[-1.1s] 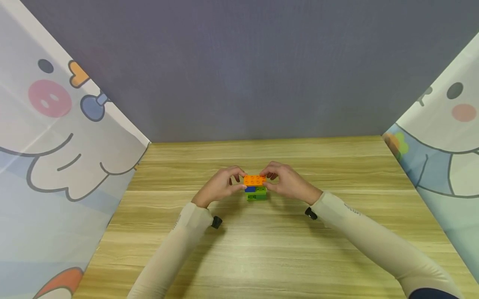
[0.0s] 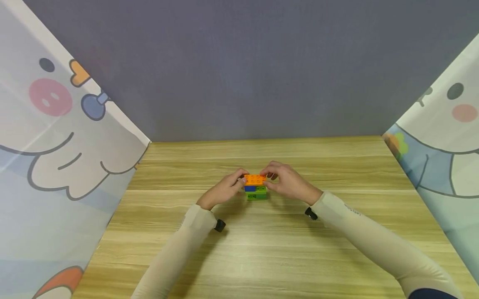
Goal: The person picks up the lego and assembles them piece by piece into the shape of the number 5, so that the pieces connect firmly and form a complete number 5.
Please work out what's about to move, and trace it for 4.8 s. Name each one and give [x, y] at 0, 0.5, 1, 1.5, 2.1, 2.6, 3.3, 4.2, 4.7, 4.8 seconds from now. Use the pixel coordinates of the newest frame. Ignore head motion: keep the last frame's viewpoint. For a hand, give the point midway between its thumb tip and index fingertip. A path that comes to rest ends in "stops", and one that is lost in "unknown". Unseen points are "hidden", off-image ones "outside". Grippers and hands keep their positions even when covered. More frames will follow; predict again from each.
orange flat lego plate: [255, 179] [256, 179] [257, 177] [255, 168] [249, 154] [248, 150] [253, 152] [260, 159] [260, 165] [261, 165]
blue and green lego stack: [256, 192] [256, 193] [257, 190] [258, 187] [252, 175] [252, 174] [255, 173] [262, 176] [261, 180] [262, 180]
left hand: [249, 180] [250, 179] [252, 180] [250, 171] [243, 156] [240, 152] [245, 155] [252, 169] [253, 174] [254, 174]
right hand: [262, 182] [262, 183] [264, 179] [265, 171] [266, 177] [264, 181] [265, 183] [270, 184] stops

